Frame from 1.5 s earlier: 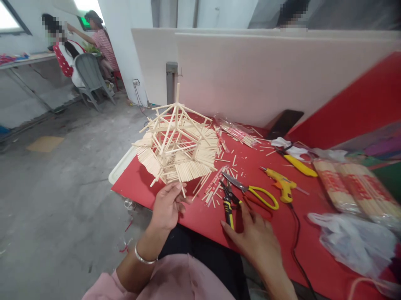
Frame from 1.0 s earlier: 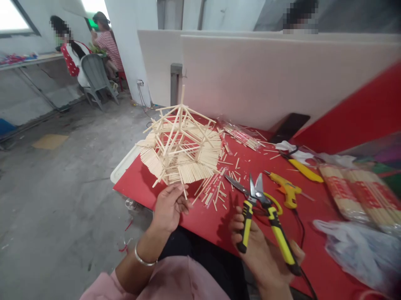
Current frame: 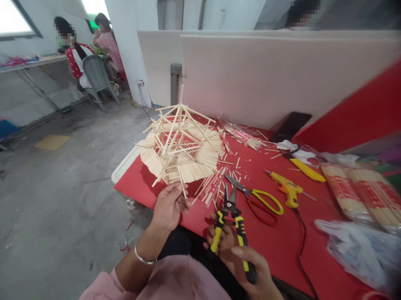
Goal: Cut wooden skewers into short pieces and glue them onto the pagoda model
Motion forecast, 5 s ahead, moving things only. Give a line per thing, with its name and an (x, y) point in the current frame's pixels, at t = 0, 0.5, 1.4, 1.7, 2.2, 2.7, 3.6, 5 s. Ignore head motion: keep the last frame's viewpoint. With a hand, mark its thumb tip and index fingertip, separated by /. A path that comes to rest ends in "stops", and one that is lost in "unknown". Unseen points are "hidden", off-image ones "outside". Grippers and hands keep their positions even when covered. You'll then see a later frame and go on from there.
black and yellow snips: (229, 223) (227, 223) (225, 251) (242, 258) (264, 255) (264, 250) (275, 247) (258, 222)
scissors with yellow and red handles: (253, 197) (253, 197) (253, 197) (253, 197) (253, 197) (253, 197) (253, 197) (250, 213)
wooden skewer piece: (183, 186) (183, 186) (197, 207) (218, 220) (238, 217) (238, 215) hidden (212, 203)
left hand: (185, 184)/(186, 186) (185, 184)/(186, 186) (196, 216)/(199, 222) (210, 225)/(218, 231) (228, 223)/(227, 233) (230, 221)/(222, 232) (217, 200)/(218, 184) (215, 205)/(213, 204)
right hand: (237, 245)/(211, 220) (233, 244)/(207, 224) (230, 284)/(211, 234) (240, 281)/(230, 230) (251, 280)/(237, 235) (252, 278)/(237, 234) (270, 287)/(235, 250) (249, 223)/(251, 198)

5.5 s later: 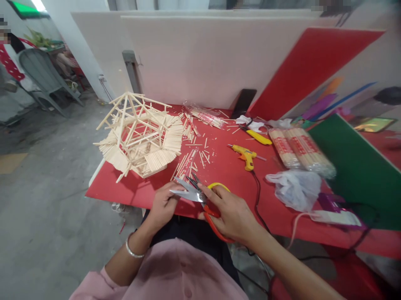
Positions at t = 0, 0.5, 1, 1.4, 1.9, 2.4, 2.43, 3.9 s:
left hand: (176, 195)/(188, 194) (176, 194)/(187, 198) (183, 193)/(187, 200) (183, 193)/(188, 196) (184, 194)/(188, 201) (182, 193)/(188, 197) stops
right hand: (200, 211)/(198, 185) (199, 217)/(198, 192) (202, 216)/(202, 193) stops

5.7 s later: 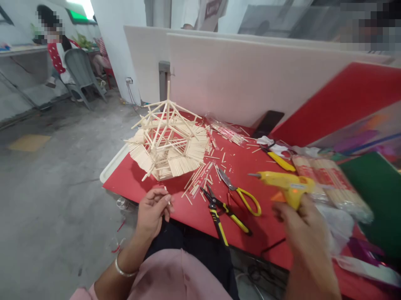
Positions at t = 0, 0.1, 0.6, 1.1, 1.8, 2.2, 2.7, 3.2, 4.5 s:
yellow hot glue gun: hidden (269, 181) (193, 156) (177, 153) (179, 155) (180, 155) (185, 157) (177, 166) (201, 175)
wooden skewer piece: (166, 192) (165, 192) (165, 176) (165, 172) (165, 171) (165, 171) (165, 170) (165, 169) (169, 167)
left hand: (171, 196)/(166, 193) (169, 194)/(162, 190) (169, 181)/(168, 180) (166, 175)/(167, 178) (166, 174)/(166, 179) (166, 174)/(166, 179) (166, 173)/(166, 178) (166, 173)/(166, 178) (169, 169)/(170, 177)

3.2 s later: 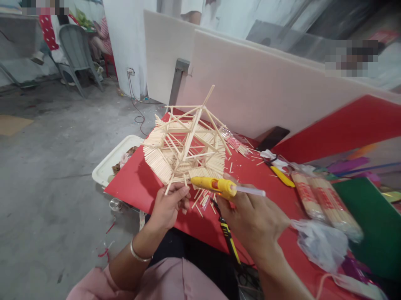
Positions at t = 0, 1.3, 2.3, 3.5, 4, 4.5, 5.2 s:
yellow hot glue gun: (216, 186) (234, 196) (234, 196) (235, 197) (314, 222) (262, 194) (273, 197)
left hand: (189, 186)/(185, 190) (193, 182)/(189, 189) (195, 182)/(191, 191) (193, 179)/(192, 193) (187, 188)/(189, 200) (191, 179)/(188, 188) (192, 177)/(188, 191)
right hand: (224, 190)/(232, 195) (238, 201)/(246, 207) (238, 201)/(245, 208) (237, 203)/(245, 211) (303, 243)/(317, 249) (261, 199)/(265, 204) (203, 190)/(205, 192)

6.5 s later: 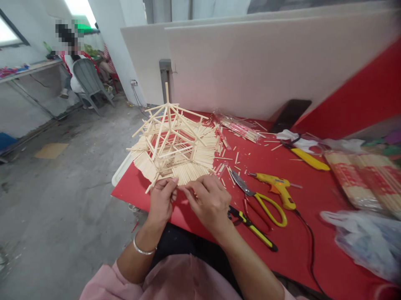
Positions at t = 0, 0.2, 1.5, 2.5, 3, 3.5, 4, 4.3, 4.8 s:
wooden skewer piece: hidden hidden hidden hidden hidden hidden (228, 179) (219, 200) (196, 210)
left hand: (180, 177)/(175, 187) (180, 177)/(174, 187) (179, 178)/(175, 188) (181, 191)/(184, 197) (180, 189)/(178, 185) (189, 196)/(190, 197) (212, 199)/(211, 201) (222, 192)/(217, 189) (194, 211)/(199, 206)
right hand: (185, 186)/(188, 188) (185, 187)/(188, 189) (184, 187)/(188, 189) (208, 212)/(209, 210) (231, 207)/(231, 206) (253, 200)/(250, 195) (235, 190)/(234, 194) (225, 208)/(223, 213) (268, 210)/(264, 197)

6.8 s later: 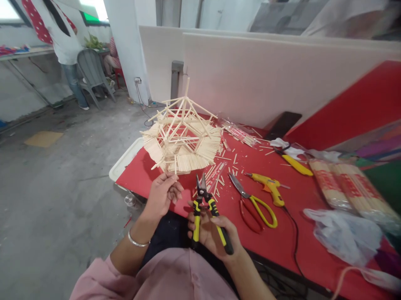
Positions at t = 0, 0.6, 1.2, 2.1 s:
wooden skewer piece: (175, 167) (175, 160) (176, 158) (172, 161)
left hand: (179, 175)/(176, 179) (179, 167)/(175, 173) (181, 165)/(176, 172) (176, 172)/(173, 177)
right hand: (213, 219)/(190, 208) (204, 225)/(190, 209) (203, 226)/(188, 209) (206, 183)/(199, 184)

